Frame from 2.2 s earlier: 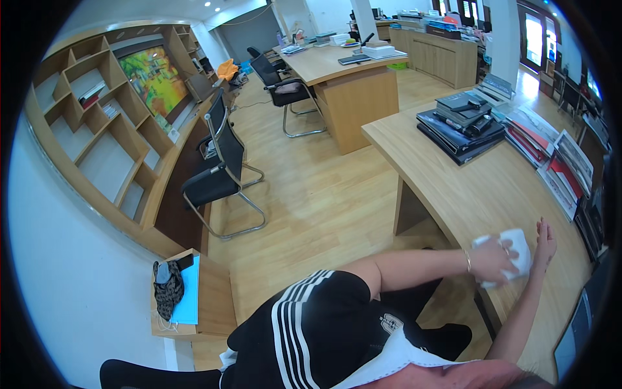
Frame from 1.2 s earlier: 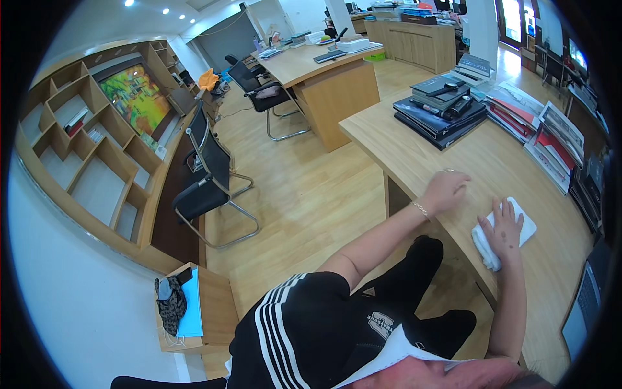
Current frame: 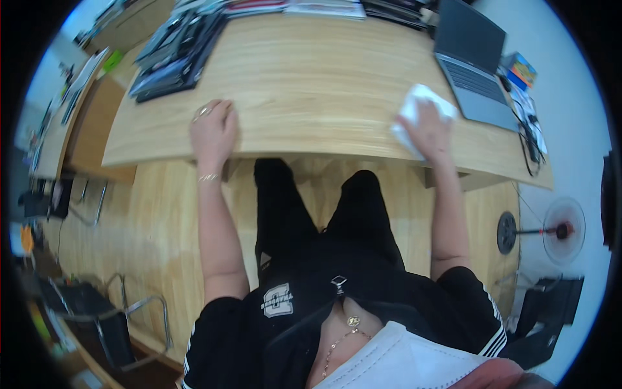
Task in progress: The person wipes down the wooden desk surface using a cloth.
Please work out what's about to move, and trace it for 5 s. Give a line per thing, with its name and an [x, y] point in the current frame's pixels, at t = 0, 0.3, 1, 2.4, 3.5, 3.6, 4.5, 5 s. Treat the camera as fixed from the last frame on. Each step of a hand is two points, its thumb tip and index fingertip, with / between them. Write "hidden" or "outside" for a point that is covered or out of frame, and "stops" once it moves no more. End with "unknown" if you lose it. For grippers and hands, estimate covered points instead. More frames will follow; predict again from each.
white folded cloth: [425, 120] [322, 117] [486, 160] [493, 158] [338, 96] [377, 83] [239, 106] [403, 65]
left hand: [231, 112]/[228, 104] [229, 115]/[225, 105] [221, 114]/[218, 104] [227, 116]/[223, 104] [199, 120]/[196, 112] [186, 121]/[181, 114] [191, 118]/[180, 113] [192, 117]/[179, 113]
right hand: [399, 115]/[421, 101] [293, 135]/[302, 105] [477, 152]/[487, 141] [483, 146]/[496, 141] [320, 107]/[321, 78] [359, 86]/[365, 65] [224, 126]/[222, 96] [384, 61]/[394, 48]

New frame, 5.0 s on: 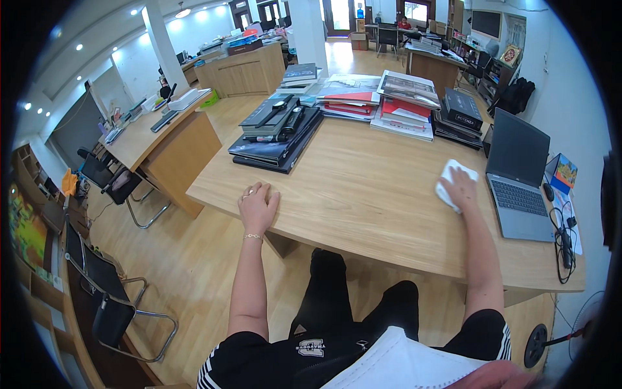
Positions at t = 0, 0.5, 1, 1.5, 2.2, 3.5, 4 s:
white folded cloth: [457, 185] [410, 160] [322, 177] [433, 184] [344, 199] [406, 232] [355, 212]
left hand: [278, 195]/[268, 186] [276, 196]/[266, 190] [277, 194]/[269, 187] [276, 193]/[268, 187] [277, 192]/[270, 187] [412, 248]/[418, 213] [380, 235]/[368, 205]
right hand: [441, 181]/[452, 168] [390, 157]/[403, 144] [302, 186]/[310, 164] [417, 184]/[427, 169] [320, 207]/[332, 182] [434, 230]/[448, 208] [469, 251]/[478, 238]

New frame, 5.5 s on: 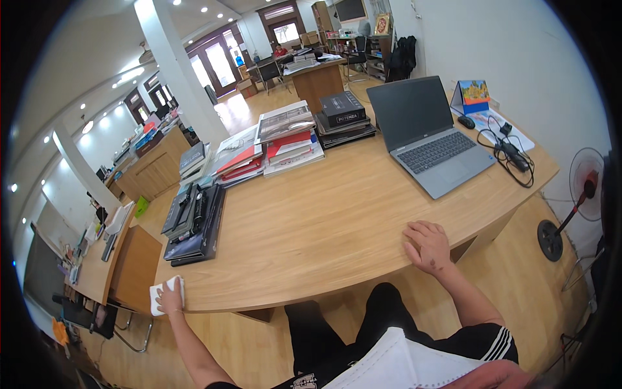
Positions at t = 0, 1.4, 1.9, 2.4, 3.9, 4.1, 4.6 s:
white folded cloth: [167, 296] [276, 227] [391, 216] [291, 215] [260, 238] [283, 234] [338, 257]
left hand: [177, 279]/[164, 284] [306, 228]/[286, 211] [420, 245]/[408, 215] [317, 217]/[298, 201] [288, 241]/[267, 222] [312, 240]/[288, 220] [376, 277]/[354, 248]
right hand: [408, 245]/[409, 231] [404, 245]/[406, 233] [407, 249]/[412, 219] [407, 252]/[411, 223] [419, 236]/[421, 215] stops

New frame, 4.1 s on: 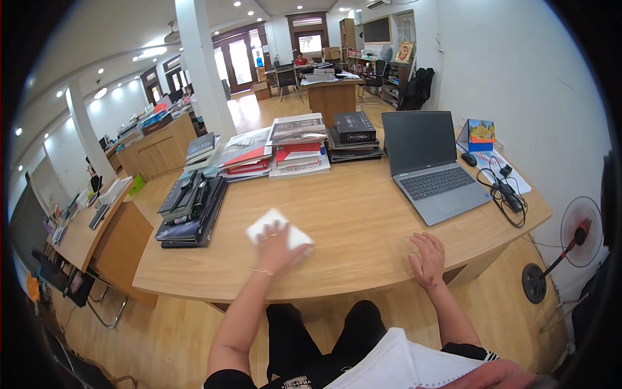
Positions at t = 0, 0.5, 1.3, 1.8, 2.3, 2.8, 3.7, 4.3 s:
white folded cloth: [279, 236] [329, 266] [218, 275] [369, 259] [240, 253] [344, 219] [220, 270] [352, 253]
left hand: [306, 247]/[285, 224] [364, 290]/[346, 260] [248, 274]/[223, 261] [396, 283]/[386, 252] [266, 261]/[250, 239] [372, 236]/[357, 211] [247, 284]/[231, 261] [380, 277]/[367, 249]

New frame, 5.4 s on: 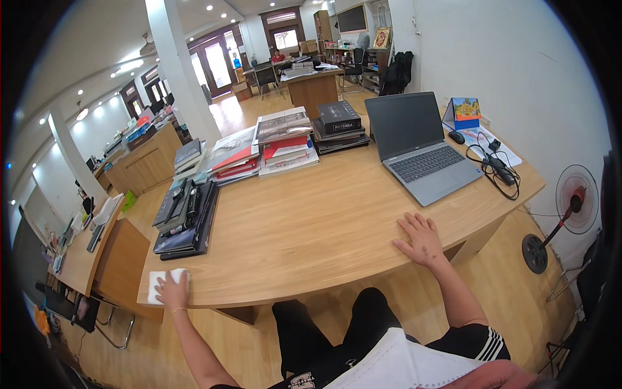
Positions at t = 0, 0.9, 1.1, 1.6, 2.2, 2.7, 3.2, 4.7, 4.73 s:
white folded cloth: [168, 287] [325, 241] [305, 240] [267, 228] [380, 184] [332, 209] [275, 257] [402, 238] [411, 236]
left hand: [185, 272]/[167, 270] [264, 267]/[248, 247] [250, 269]/[235, 255] [243, 271]/[231, 259] stops

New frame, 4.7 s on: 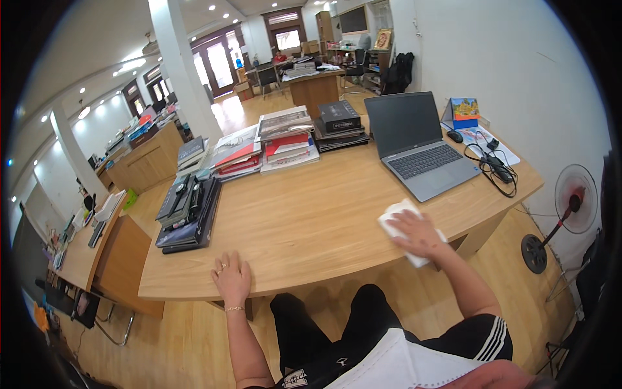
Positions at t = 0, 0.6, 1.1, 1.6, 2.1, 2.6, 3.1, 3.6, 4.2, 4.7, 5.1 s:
white folded cloth: [412, 231] [495, 200] [480, 211] [410, 224] [370, 183] [268, 214] [297, 210] [385, 187] [263, 238] [303, 225] [391, 200]
left hand: [246, 263]/[235, 252] [247, 262]/[236, 251] [249, 260]/[237, 250] [250, 261]/[238, 250] [252, 261]/[240, 250] [251, 261]/[240, 250] [257, 260]/[239, 250] [257, 260]/[239, 250] [245, 253]/[226, 243] [248, 254]/[233, 248] [252, 256]/[236, 250]
right hand: [397, 241]/[392, 221] [483, 197]/[486, 186] [467, 208]/[473, 195] [393, 230]/[391, 209] [350, 185]/[354, 170] [247, 222]/[248, 206] [277, 218]/[276, 203] [363, 188]/[367, 173] [242, 249]/[240, 232] [282, 236]/[278, 219] [369, 204]/[370, 188]

